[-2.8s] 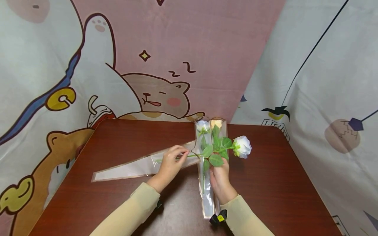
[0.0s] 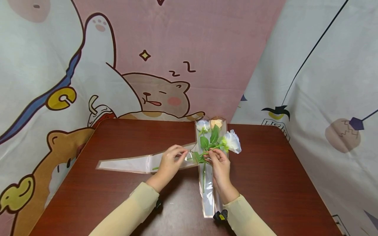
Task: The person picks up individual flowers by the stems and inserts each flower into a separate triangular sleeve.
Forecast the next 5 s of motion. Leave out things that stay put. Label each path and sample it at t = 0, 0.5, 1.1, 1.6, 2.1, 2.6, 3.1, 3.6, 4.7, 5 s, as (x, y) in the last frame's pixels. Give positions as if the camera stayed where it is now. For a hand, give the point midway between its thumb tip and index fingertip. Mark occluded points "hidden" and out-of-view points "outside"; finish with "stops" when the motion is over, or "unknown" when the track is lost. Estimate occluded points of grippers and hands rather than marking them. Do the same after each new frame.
pale blue-white rose with green stem: (201, 155) (197, 156) (198, 156) (193, 157) (192, 157) (189, 157) (190, 157) (187, 157) (182, 156) (179, 157)

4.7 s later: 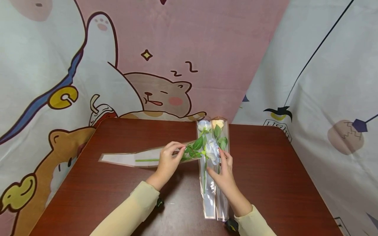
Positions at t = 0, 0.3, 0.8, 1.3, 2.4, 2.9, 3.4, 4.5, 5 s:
pale blue-white rose with green stem: (183, 156) (180, 157) (177, 157) (172, 158) (169, 160) (167, 160) stops
right hand: (215, 159) (211, 159) (209, 161) (204, 161) stops

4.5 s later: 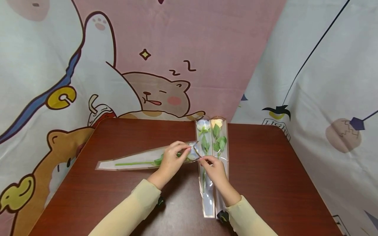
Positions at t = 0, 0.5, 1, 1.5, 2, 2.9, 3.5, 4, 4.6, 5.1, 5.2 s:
pale blue-white rose with green stem: (164, 160) (164, 158) (164, 157) (166, 156) (179, 146) (189, 129) (189, 138) (191, 145) (191, 149) stops
clear triangular flower sleeve: (150, 159) (151, 158) (152, 157) (156, 157) (171, 150) (187, 138) (189, 152) (190, 162) (191, 165) stops
left hand: (193, 149) (189, 143) (170, 142) (168, 144) (176, 136) (176, 126) (179, 132) (182, 140) (183, 144) stops
right hand: (201, 160) (200, 159) (202, 158) (206, 154) (197, 147) (198, 121) (197, 125) (196, 135) (197, 139) stops

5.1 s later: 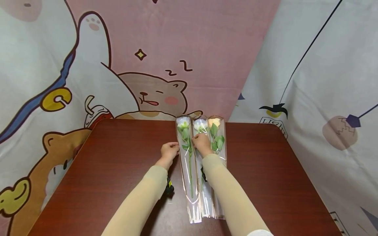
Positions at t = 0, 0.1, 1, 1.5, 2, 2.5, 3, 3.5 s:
left hand: (181, 146) (181, 146) (177, 144) (170, 142) (163, 147) (161, 150) (166, 143) unknown
right hand: (194, 140) (194, 140) (198, 140) (208, 139) (225, 144) (232, 145) (225, 142) unknown

